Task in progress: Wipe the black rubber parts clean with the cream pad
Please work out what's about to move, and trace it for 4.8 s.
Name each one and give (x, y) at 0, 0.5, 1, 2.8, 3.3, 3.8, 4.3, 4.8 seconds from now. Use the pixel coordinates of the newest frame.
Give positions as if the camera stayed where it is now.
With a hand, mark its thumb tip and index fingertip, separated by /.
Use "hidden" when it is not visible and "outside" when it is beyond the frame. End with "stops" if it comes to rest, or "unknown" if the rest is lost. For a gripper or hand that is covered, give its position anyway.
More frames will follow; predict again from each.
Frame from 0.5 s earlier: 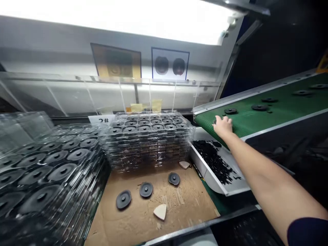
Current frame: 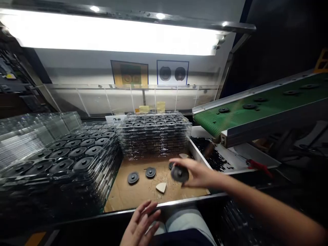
black rubber disc: (180, 174) (177, 231) (149, 185) hidden (160, 168) (156, 170) (157, 171) (156, 174)
cream wedge-shaped pad: (161, 187) (161, 187) (162, 186) hidden (170, 181) (169, 180) (153, 166) (156, 172)
left hand: (144, 213)/(147, 203) (171, 238)/(171, 208) (142, 185)/(146, 180) unknown
right hand: (181, 185)/(170, 162) outside/(171, 206) (162, 184)/(162, 181) (161, 162)/(155, 167) (171, 176)/(168, 176) (169, 181)/(167, 180) (160, 163)/(155, 161) (156, 169)/(151, 170)

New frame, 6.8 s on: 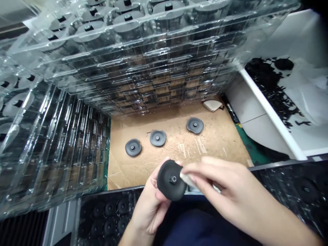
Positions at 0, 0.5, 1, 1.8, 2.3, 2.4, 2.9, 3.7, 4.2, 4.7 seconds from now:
black rubber disc: (172, 180) (169, 181) (165, 183) (175, 184) (194, 205) (194, 208) (193, 226) (175, 194) (169, 183) (167, 186)
cream wedge-shaped pad: (188, 179) (185, 164) (184, 158) (178, 212) (202, 194) (182, 227) (199, 162) (184, 180) (194, 166) (160, 206)
right hand: (187, 180)/(175, 182) (175, 175)/(161, 181) (184, 165)/(179, 154) (185, 209)/(165, 205) (222, 209)/(196, 200) (205, 245)/outside (206, 165)/(190, 159) (196, 177)/(181, 175) (191, 170)/(181, 158) (177, 207)/(158, 203)

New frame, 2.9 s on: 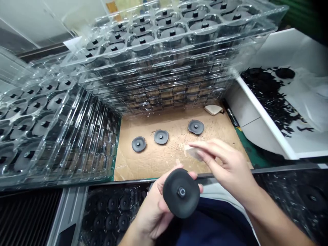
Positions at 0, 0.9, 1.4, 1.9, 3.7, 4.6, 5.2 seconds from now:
black rubber disc: (181, 193) (171, 175) (167, 168) (165, 169) (171, 177) (163, 177) (166, 181)
cream wedge-shaped pad: (194, 152) (179, 165) (190, 155) (158, 179) (167, 160) (155, 162) (178, 147)
left hand: (170, 207)/(184, 167) (162, 187)/(169, 158) (163, 172)/(165, 153) (166, 180)/(167, 158) (160, 184)/(172, 162) (169, 176)/(169, 156) (154, 188)/(168, 161)
right hand: (200, 154)/(187, 149) (189, 163)/(177, 160) (187, 158)/(179, 149) (171, 181)/(156, 177) (180, 161)/(165, 165) (165, 173)/(152, 167) (183, 147)/(171, 149)

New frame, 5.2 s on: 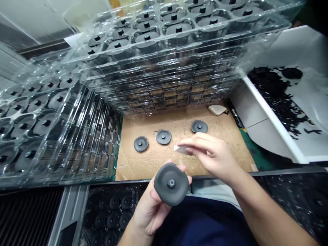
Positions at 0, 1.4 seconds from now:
black rubber disc: (171, 184) (177, 215)
cream wedge-shaped pad: (182, 149) (186, 170)
left hand: (159, 192)/(172, 163) (160, 227)/(169, 230)
right hand: (187, 149)/(175, 151) (205, 219)/(187, 209)

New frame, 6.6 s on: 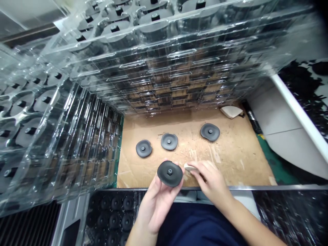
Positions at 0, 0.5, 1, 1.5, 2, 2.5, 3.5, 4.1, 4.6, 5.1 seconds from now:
black rubber disc: (170, 173) (178, 181) (180, 187) (191, 189) (188, 206) (185, 198) (180, 184) (182, 190) (182, 176) (200, 232)
cream wedge-shaped pad: (190, 167) (188, 172) (223, 207) (216, 189) (213, 237) (179, 238) (203, 167) (196, 216) (174, 194) hidden
left hand: (158, 174)/(166, 162) (170, 187)/(172, 161) (174, 201)/(174, 164) (183, 189)/(190, 176) (195, 215)/(188, 175) outside/(202, 203) (170, 189)/(177, 172) (189, 191)/(183, 171) (191, 199)/(185, 173) (212, 222)/(214, 218)
right hand: (193, 170)/(187, 165) (203, 180)/(191, 172) (221, 199)/(210, 191) (218, 196)/(205, 177) (215, 226)/(195, 218) (197, 223)/(171, 216) (202, 170)/(196, 160) (185, 199)/(170, 200) (191, 210)/(171, 198) (203, 242)/outside

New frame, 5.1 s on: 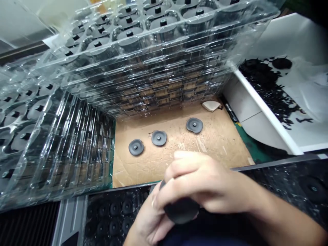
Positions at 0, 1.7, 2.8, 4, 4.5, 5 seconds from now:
black rubber disc: (179, 203) (166, 185) (168, 176) (172, 183) (174, 194) hidden
cream wedge-shaped pad: hidden hidden (164, 190) (202, 158) (178, 175) hidden
left hand: (189, 193)/(192, 191) (179, 194)/(176, 169) (176, 183)/(172, 160) (156, 192)/(172, 163) (170, 196)/(182, 176) unknown
right hand: (171, 197)/(156, 209) (175, 188)/(158, 197) (176, 190)/(160, 193) (200, 165)/(188, 157) (179, 175)/(162, 183) (175, 183)/(158, 190)

